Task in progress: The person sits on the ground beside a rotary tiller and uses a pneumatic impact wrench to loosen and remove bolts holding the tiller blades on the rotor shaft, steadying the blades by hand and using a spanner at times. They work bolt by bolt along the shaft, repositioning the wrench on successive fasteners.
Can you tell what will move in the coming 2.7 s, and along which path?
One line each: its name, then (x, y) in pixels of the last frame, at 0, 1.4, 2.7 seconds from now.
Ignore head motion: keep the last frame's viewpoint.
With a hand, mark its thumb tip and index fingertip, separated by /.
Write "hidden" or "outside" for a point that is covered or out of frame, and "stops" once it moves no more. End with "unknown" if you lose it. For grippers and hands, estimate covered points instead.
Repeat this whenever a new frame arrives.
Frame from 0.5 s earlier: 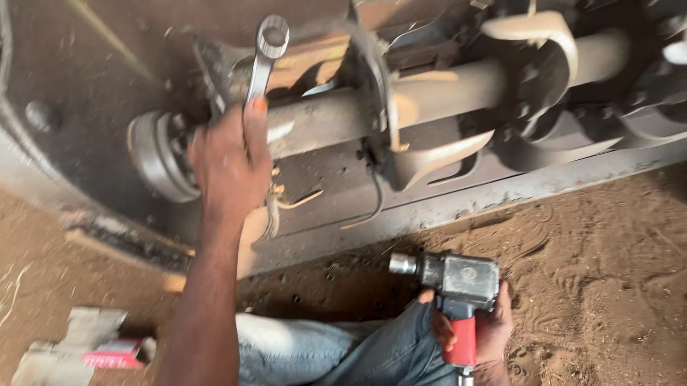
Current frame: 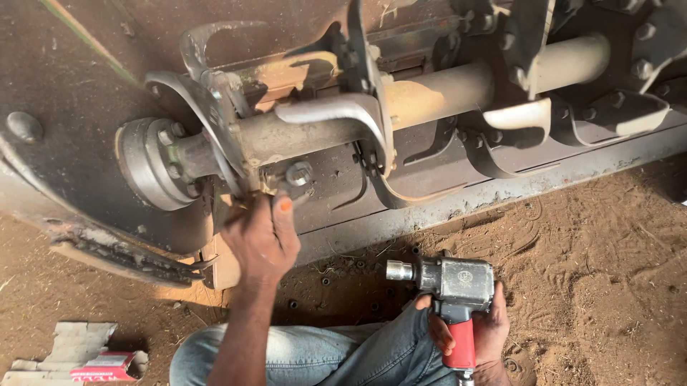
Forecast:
pneumatic impact wrench with red handle: (456, 297) (434, 294) (333, 234)
silver ring spanner: (279, 202) (274, 310) (300, 374)
tiller rotor shaft with curved blades: (408, 103) (354, 116) (354, 116)
left hand: (282, 201)/(280, 212) (256, 287)/(240, 249) (307, 373)/(304, 349)
right hand: (505, 284)/(436, 278) (481, 271)/(418, 263) (367, 201)/(318, 220)

